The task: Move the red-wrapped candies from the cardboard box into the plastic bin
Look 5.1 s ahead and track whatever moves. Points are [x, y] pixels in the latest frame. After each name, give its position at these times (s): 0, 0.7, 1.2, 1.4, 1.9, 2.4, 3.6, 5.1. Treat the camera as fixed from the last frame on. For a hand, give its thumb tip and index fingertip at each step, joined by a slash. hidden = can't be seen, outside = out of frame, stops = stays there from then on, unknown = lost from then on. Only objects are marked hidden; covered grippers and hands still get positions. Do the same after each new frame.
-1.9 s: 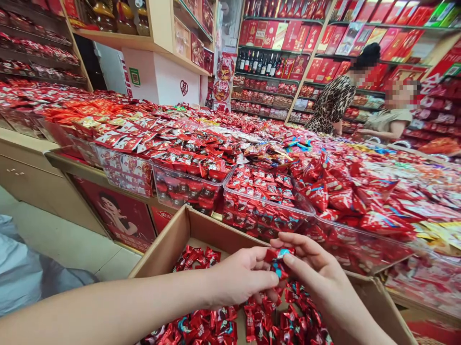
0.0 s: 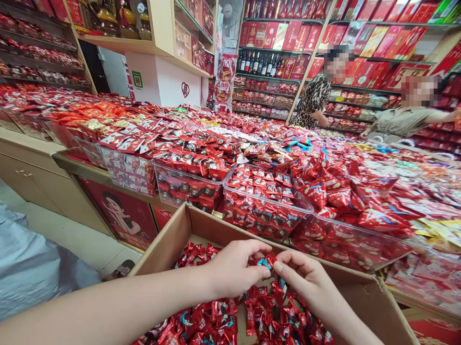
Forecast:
red candy with blue patch: [267, 262] [264, 281] [263, 258] [259, 267] hidden hidden hidden hidden
left hand: [270, 273]/[275, 250] [268, 297]/[267, 283] [266, 276]/[269, 252] [258, 283]/[264, 260] [217, 271]/[225, 261] [219, 275]/[224, 273] [267, 256]/[269, 251] [243, 191]/[254, 198]
right hand: [276, 263]/[277, 272] [284, 259]/[280, 257] [276, 278]/[273, 277] [275, 299]/[270, 300] [277, 313]/[274, 311] [273, 317]/[269, 314] [285, 267]/[278, 263] [253, 202]/[265, 205]

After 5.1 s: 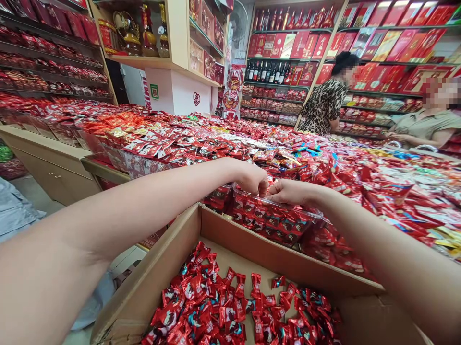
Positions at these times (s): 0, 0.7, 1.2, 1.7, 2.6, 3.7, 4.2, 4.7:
left hand: [253, 193]/[263, 201] [248, 193]/[260, 206] [248, 195]/[257, 206] [249, 196]/[259, 205] [255, 203]/[258, 205] [253, 206]/[257, 209] [254, 204]/[261, 202] [254, 204]/[261, 203]
right hand: [263, 204]/[274, 208] [275, 203]/[283, 208] [273, 201]/[281, 208] [279, 199]/[283, 206] [267, 300]/[261, 296] [286, 187]/[283, 185] [273, 195]/[272, 195] [276, 198]/[276, 198]

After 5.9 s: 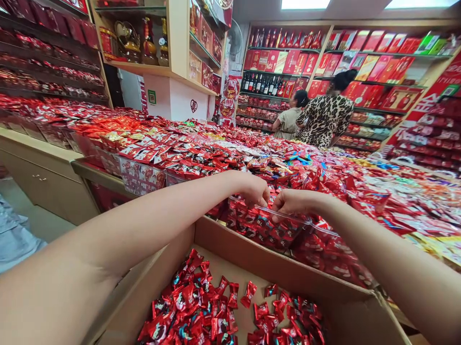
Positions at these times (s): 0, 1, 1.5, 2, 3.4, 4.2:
left hand: [265, 208]/[265, 209] [260, 210]/[264, 211] [261, 212]/[262, 212] [269, 218]/[270, 215] [248, 276]/[252, 262] [277, 269]/[285, 263]
right hand: [274, 222]/[276, 221] [280, 212]/[282, 211] [278, 211]/[280, 212] [285, 222]/[283, 222] [261, 307]/[257, 299] [285, 272]/[283, 270]

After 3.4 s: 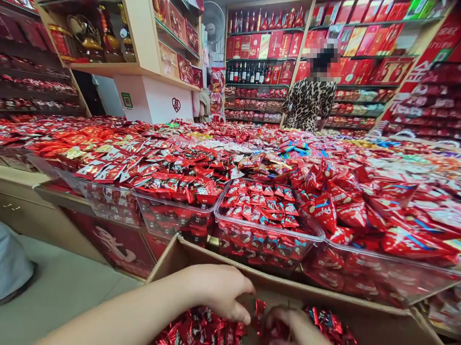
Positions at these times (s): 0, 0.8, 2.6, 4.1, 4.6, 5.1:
red candy with blue patch: hidden [277, 297] [259, 263] [265, 279] [278, 293] [273, 277]
left hand: [250, 326]/[255, 295] [288, 319]/[297, 298] [280, 275]/[272, 278] [287, 303]/[275, 317] [292, 311]/[282, 334] [279, 290]/[266, 317]
right hand: outside/[267, 336] [300, 322]/[295, 310] unknown

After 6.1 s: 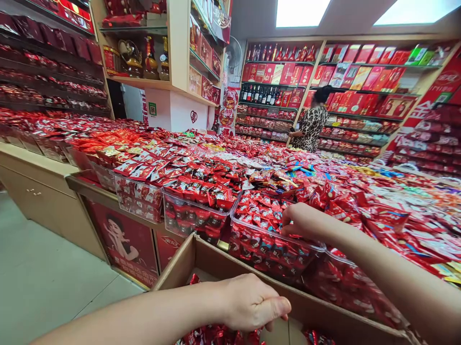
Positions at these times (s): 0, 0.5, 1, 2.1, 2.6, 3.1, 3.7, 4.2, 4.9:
red candy with blue stripe: hidden hidden hidden hidden hidden [286, 314] [298, 302] [294, 297] [298, 305]
red candy with white print: hidden hidden hidden hidden hidden hidden [278, 318] [277, 320] [272, 326]
red-wrapped candy: hidden hidden hidden hidden hidden hidden hidden outside [318, 343]

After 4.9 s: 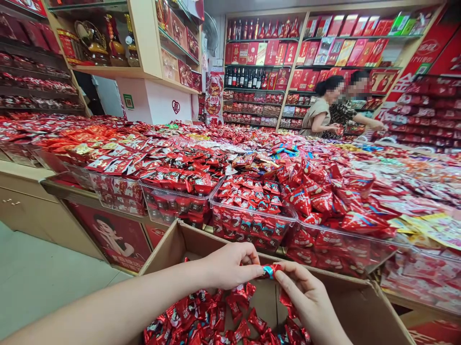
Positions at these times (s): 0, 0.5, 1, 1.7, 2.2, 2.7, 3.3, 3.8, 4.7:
red candy with white print: [246, 291] [242, 296] [240, 294] [237, 291] [237, 309] [249, 327] [240, 308] [238, 306] [241, 292]
red-wrapped candy: [286, 299] [283, 307] hidden hidden [280, 288] [272, 285] [279, 231] hidden hidden
left hand: [266, 270]/[259, 270] [269, 269]/[261, 270] [262, 255]/[265, 270] [263, 261]/[264, 260] [275, 285]/[269, 297] [286, 309]/[284, 325] [270, 282]/[266, 289] [265, 287]/[263, 290] [260, 257]/[261, 268]
right hand: [278, 275]/[274, 269] [275, 278]/[279, 272] [259, 184]/[262, 182] [244, 194]/[246, 197] [281, 242]/[266, 252] [272, 253]/[257, 265] [280, 222]/[280, 215] [241, 203]/[240, 199] [248, 188]/[241, 184]

